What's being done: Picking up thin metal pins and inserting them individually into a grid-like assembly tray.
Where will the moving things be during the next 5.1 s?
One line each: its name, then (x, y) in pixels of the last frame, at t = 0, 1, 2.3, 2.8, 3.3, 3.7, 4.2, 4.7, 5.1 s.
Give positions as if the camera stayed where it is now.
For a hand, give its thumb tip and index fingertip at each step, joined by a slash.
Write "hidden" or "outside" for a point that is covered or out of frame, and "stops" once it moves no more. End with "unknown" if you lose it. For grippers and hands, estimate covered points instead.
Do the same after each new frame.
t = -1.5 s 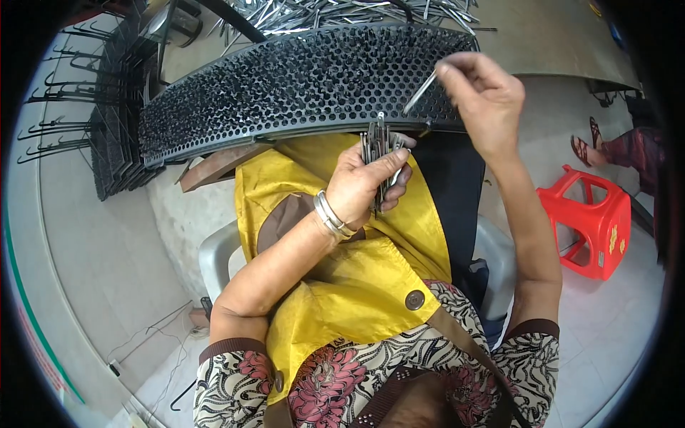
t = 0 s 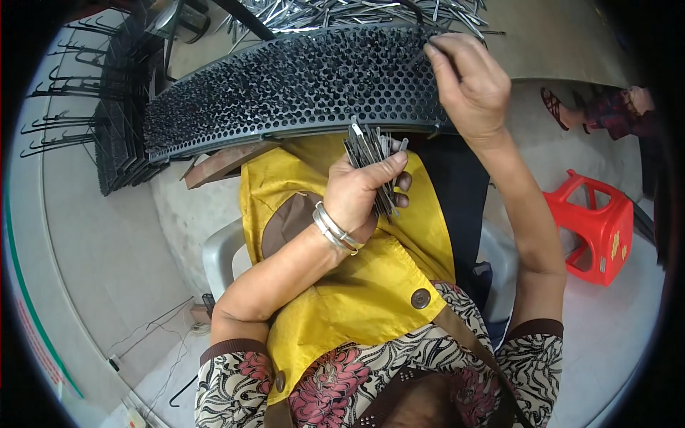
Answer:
bundle of thin metal pins: (374, 166) (371, 172) (374, 240) (386, 170) (406, 155) (400, 155) (401, 163) (411, 156) (405, 161)
thin metal pin: hidden hidden hidden hidden (439, 145) (483, 67) hidden hidden hidden
thin metal pin: hidden hidden hidden hidden hidden hidden (424, 144) (440, 138) (474, 71)
left hand: (401, 155)/(397, 151) (390, 160)/(396, 153) (389, 252)/(391, 249) (411, 171)/(408, 179) (432, 155)/(434, 155) (417, 154)/(420, 151) (422, 160)/(423, 158) (435, 157)/(439, 151) (426, 158)/(426, 154)
right hand: (433, 49)/(437, 43) (420, 52)/(422, 46) (484, 43)/(490, 38) (444, 56)/(443, 46) (444, 135)/(444, 131) (501, 60)/(505, 58) (465, 45)/(465, 38) (447, 133)/(446, 123) (496, 62)/(500, 57)

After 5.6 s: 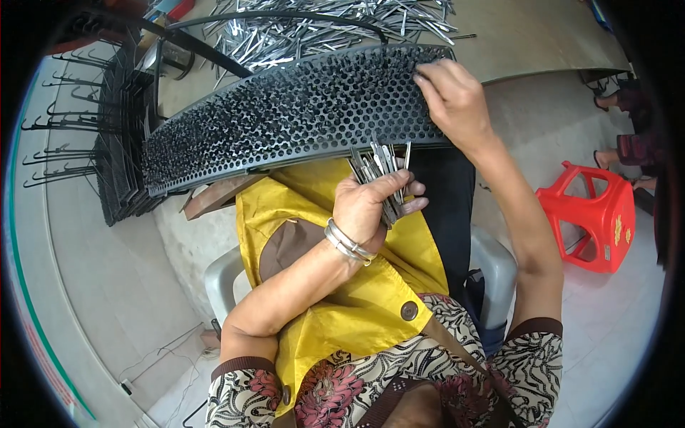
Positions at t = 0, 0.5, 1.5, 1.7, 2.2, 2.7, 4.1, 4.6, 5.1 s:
thin metal pin: (408, 156) (432, 73) hidden hidden hidden hidden hidden hidden hidden
thin metal pin: hidden hidden (398, 161) (404, 143) hidden hidden hidden hidden hidden
thin metal pin: hidden hidden hidden hidden hidden hidden hidden (408, 174) (466, 52)
left hand: (403, 174)/(402, 168) (394, 163)/(397, 157) (401, 171)/(397, 162) (395, 169)/(395, 163) (385, 171)/(390, 169) (392, 168)/(395, 167) (403, 170)/(409, 170) (401, 164)/(406, 164) (398, 174)/(403, 178)
right hand: (424, 83)/(421, 72) (440, 66)/(444, 57) (396, 142)/(393, 135) (409, 116)/(409, 110) (407, 77)/(404, 70) (412, 128)/(412, 118) (408, 145)/(412, 143) (413, 142)/(416, 133) (477, 40)/(483, 37)

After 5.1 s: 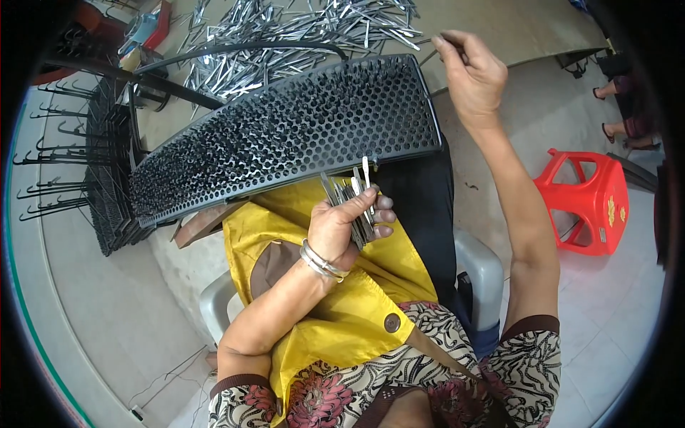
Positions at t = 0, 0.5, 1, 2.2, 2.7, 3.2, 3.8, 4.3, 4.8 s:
bundle of thin metal pins: (352, 204) (354, 202) (351, 199) (356, 197) (349, 201) (348, 194) (346, 195) (347, 197) (349, 190)
thin metal pin: (366, 171) (369, 169) (411, 100) hidden hidden hidden hidden hidden hidden
thin metal pin: hidden hidden hidden (370, 166) (363, 171) (368, 176) (395, 108) hidden hidden
left hand: (370, 190)/(375, 193) (372, 188)/(378, 190) (365, 181)/(374, 179) (373, 184)/(378, 181) (365, 188)/(368, 184) (369, 180)/(370, 173) (363, 187)/(368, 177) (364, 189)/(366, 180) (368, 182)/(368, 175)
right hand: (439, 42)/(444, 38) (416, 66)/(415, 58) (420, 82)/(423, 73) (385, 146)/(384, 138) (407, 62)/(407, 55) (375, 163)/(371, 148) (408, 93)/(410, 82) (390, 73)/(392, 64) (366, 150)/(367, 143)

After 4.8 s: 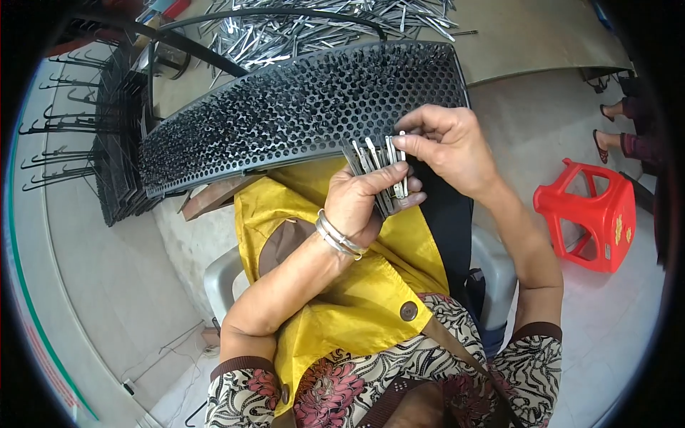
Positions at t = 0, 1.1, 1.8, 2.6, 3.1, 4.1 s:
right hand: (401, 133)/(402, 126) (403, 147)/(401, 139) (422, 74)/(421, 68) (434, 61)/(441, 54) (401, 131)/(400, 116) (432, 82)/(431, 79)

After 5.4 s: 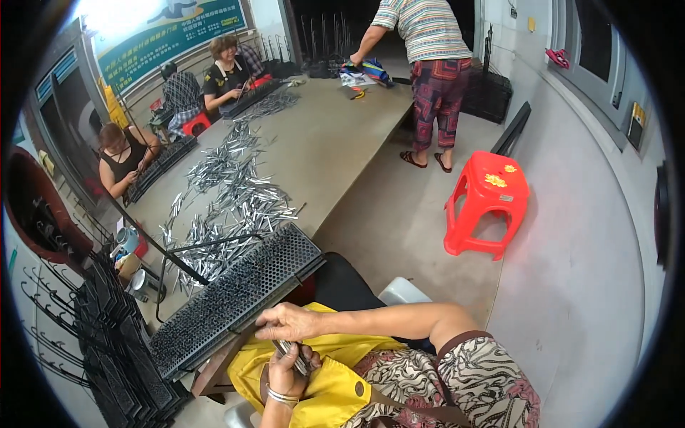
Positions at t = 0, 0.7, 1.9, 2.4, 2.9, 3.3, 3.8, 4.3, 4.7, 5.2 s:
bundle of thin metal pins: (292, 356) (306, 367) (301, 315) (302, 300) (301, 301) (301, 307) (303, 299) (299, 312) (300, 306) (295, 306)
thin metal pin: hidden hidden hidden (310, 285) (300, 229) hidden hidden hidden hidden hidden
thin metal pin: hidden hidden hidden hidden hidden hidden hidden (301, 295) (302, 290) (301, 233)
left hand: (292, 345)/(297, 346) (299, 346)/(311, 344) (301, 302)/(308, 298) (310, 288)/(316, 285) (303, 290)/(310, 286) (306, 295)/(310, 292) (311, 286)/(316, 285) (302, 300)/(308, 297) stops
right hand: (259, 337)/(260, 325) (290, 366)/(286, 353) (303, 300)/(296, 283) (312, 280)/(307, 274) (303, 219)/(305, 213) (294, 233)/(294, 229) (308, 270)/(305, 265) (302, 212)/(302, 208) (302, 252)/(299, 246) (305, 222)/(306, 217)

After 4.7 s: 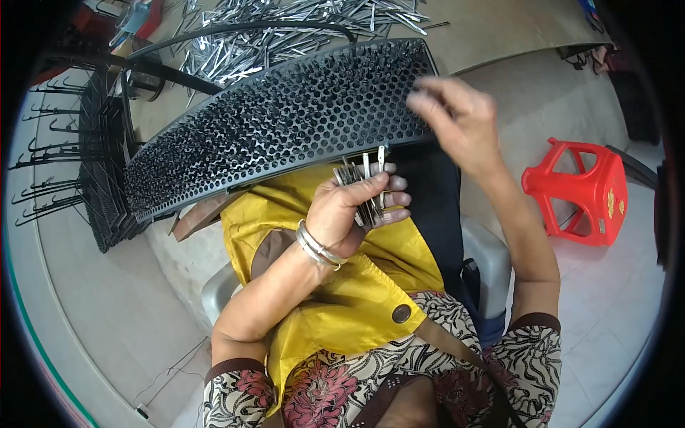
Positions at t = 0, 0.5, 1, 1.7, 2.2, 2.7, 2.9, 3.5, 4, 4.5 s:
bundle of thin metal pins: (363, 189) (354, 179) (352, 188) (347, 184) (357, 188) (359, 196) (363, 191) (346, 173) (351, 182) (358, 175)
thin metal pin: (381, 164) (429, 68) hidden hidden hidden hidden hidden hidden hidden hidden
thin metal pin: hidden (363, 159) (366, 166) (413, 107) hidden hidden hidden hidden hidden hidden
thin metal pin: hidden hidden hidden hidden hidden hidden hidden hidden (364, 151) (417, 115)
left hand: (381, 175)/(390, 169) (369, 170)/(380, 162) (368, 179)/(377, 171) (363, 169)/(375, 165) (374, 178)/(377, 177) (376, 193)/(378, 181) (378, 187)/(382, 176) (363, 160)/(375, 158) (366, 176)/(374, 168) (379, 169)/(386, 163)
right hand: (416, 101)/(415, 88) (448, 56)/(453, 50) (413, 76)/(412, 67) (433, 83)/(433, 77) (409, 125)/(411, 117) (411, 60)/(414, 56) (401, 73)/(399, 67) (416, 88)/(421, 77) (392, 87)/(385, 79) (432, 95)/(435, 85)

